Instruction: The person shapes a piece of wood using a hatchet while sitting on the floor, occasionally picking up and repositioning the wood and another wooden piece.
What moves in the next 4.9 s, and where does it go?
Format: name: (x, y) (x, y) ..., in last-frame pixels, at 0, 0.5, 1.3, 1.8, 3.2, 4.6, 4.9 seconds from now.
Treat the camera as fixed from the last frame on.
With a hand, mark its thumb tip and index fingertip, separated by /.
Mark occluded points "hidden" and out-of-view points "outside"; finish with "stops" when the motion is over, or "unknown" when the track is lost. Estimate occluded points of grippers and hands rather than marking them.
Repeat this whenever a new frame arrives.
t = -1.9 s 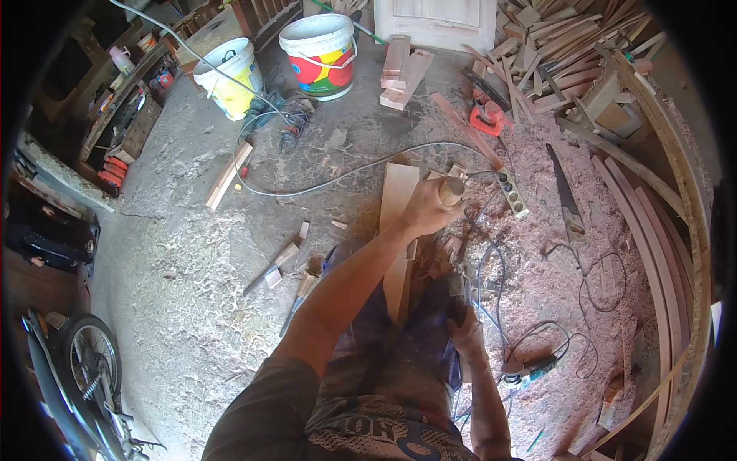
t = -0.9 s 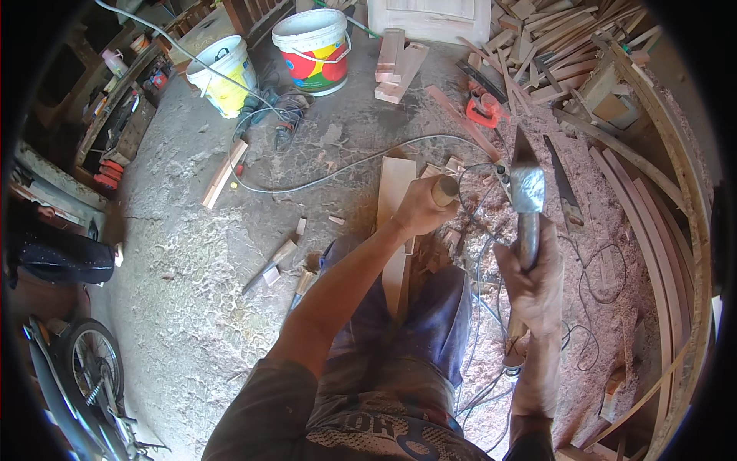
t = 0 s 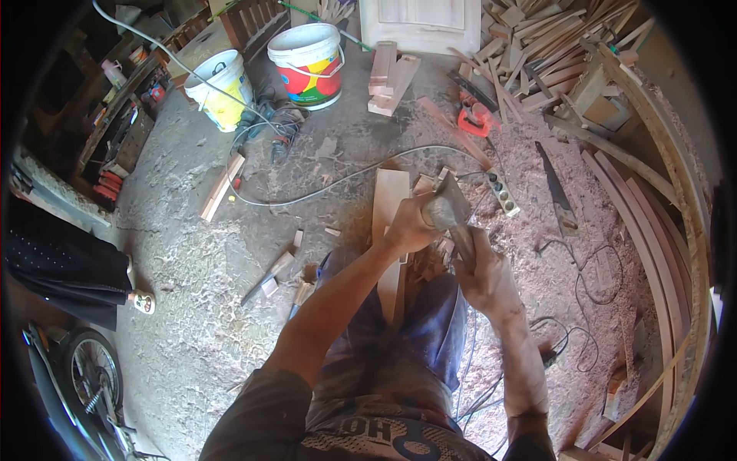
hatchet with wooden handle: (459, 234) (476, 292) (476, 308) (469, 303) (457, 263) (445, 231) (609, 168)
chisel with round wooden handle: (423, 220) (422, 202) (425, 213) (422, 215) (423, 268) hidden (417, 213)
left hand: (447, 224)/(440, 200) (441, 203)/(435, 195) (444, 217)/(439, 204) (442, 219)/(436, 205) (443, 267)/(446, 251) (439, 218)/(442, 206) (435, 216)/(435, 206)
right hand: (461, 262)/(470, 231) (456, 314)/(464, 295) (456, 327)/(465, 311) (451, 324)/(460, 308) (456, 291)/(468, 267) (459, 262)/(461, 231) (535, 207)/(557, 171)

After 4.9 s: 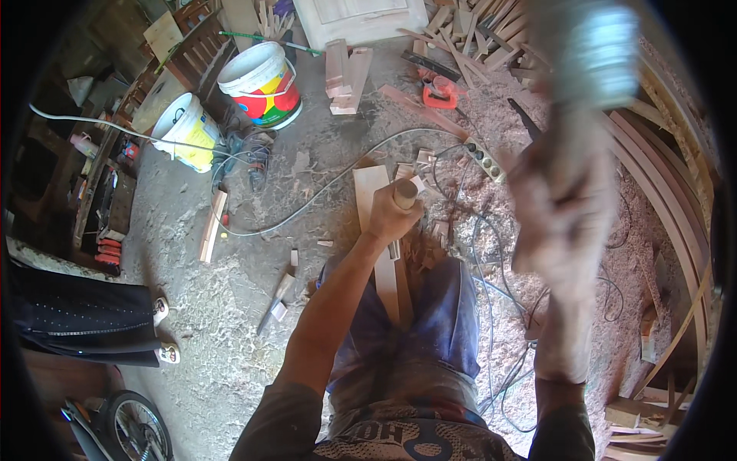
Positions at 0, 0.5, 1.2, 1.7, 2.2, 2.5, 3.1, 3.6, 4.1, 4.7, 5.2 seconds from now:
hatchet with wooden handle: (578, 109) (448, 237) (483, 253) (479, 253) (438, 227) (438, 223) (420, 237) (418, 232) (434, 245) (498, 253) (489, 220)
chisel with round wooden handle: (401, 204) (414, 242) (413, 201) (411, 193) hidden hidden hidden hidden hidden (409, 205) (403, 208)
left hand: (419, 203)/(416, 192) (436, 228)/(435, 214) (436, 200)/(430, 192) (431, 192)/(427, 188) (428, 218)/(428, 205) (414, 228)/(412, 208) (420, 234)/(414, 221) (416, 236)/(415, 220) (421, 234)/(416, 214) (435, 206)/(428, 196) (430, 204)/(429, 191)
right hand: (500, 177)/(517, 129) (459, 263)/(464, 239) (470, 283)/(477, 255) (469, 285)/(472, 261) (462, 262)/(460, 228) (456, 261)/(459, 224) (445, 259)/(443, 234) (448, 264)/(446, 236) (448, 271)/(453, 251) (477, 284)/(482, 265) (477, 248)/(483, 217)

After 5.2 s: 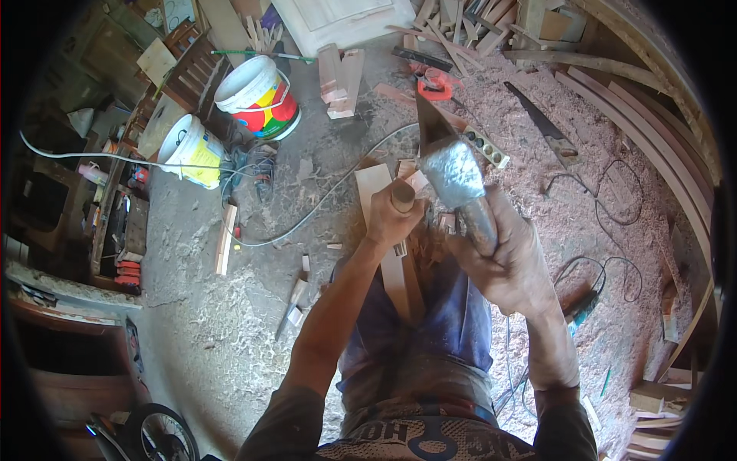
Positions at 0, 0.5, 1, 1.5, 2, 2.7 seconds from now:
hatchet with wooden handle: (472, 210) (477, 175) (460, 235) (504, 304) (517, 318) (511, 313)
chisel with round wooden handle: (400, 206) (397, 208) (394, 212) (402, 220) (426, 245) (427, 234)
left hand: (423, 199)/(420, 187) (419, 203)/(410, 204) (415, 221)/(404, 202) (403, 273)/(377, 265) (406, 266)/(386, 274) (413, 284)/(374, 267)
right hand: (462, 240)/(465, 207) (466, 207)/(467, 169) (467, 254)/(472, 233) (494, 322)/(507, 304) (505, 331)/(519, 315) (504, 327)/(527, 307)

